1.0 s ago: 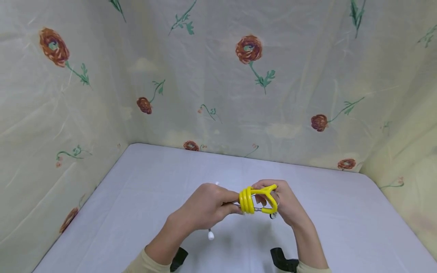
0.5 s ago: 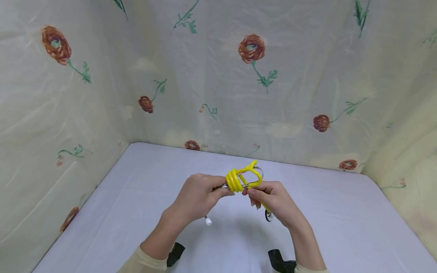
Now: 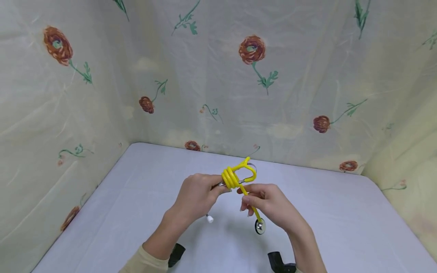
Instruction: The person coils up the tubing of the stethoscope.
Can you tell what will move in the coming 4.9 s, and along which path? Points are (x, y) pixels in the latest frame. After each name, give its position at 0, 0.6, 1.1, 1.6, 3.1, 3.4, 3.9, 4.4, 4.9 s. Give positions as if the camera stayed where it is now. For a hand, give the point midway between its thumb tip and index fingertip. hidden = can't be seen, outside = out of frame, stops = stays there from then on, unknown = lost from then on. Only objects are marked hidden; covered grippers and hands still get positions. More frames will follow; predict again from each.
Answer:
yellow stethoscope: (231, 178) (224, 172) (223, 173) (223, 172) (223, 171) (222, 170) (225, 173) (232, 178) (234, 179)
left hand: (237, 184) (230, 180) (229, 180) (228, 180) (229, 178) (228, 177) (231, 178) (235, 184) (237, 185)
right hand: (246, 193) (243, 187) (242, 193) (241, 188) (248, 181) (246, 176) (249, 175) (253, 176) (255, 176)

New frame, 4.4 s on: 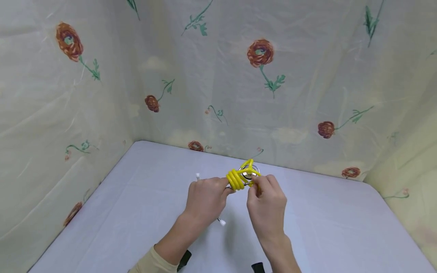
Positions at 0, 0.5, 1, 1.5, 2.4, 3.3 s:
yellow stethoscope: (236, 180) (239, 181) (236, 182) (238, 195) (240, 201) (230, 219)
left hand: (239, 186) (240, 188) (238, 187) (240, 197) (241, 204) (227, 221)
right hand: (257, 178) (260, 178) (263, 182) (259, 184) (260, 192) (249, 210)

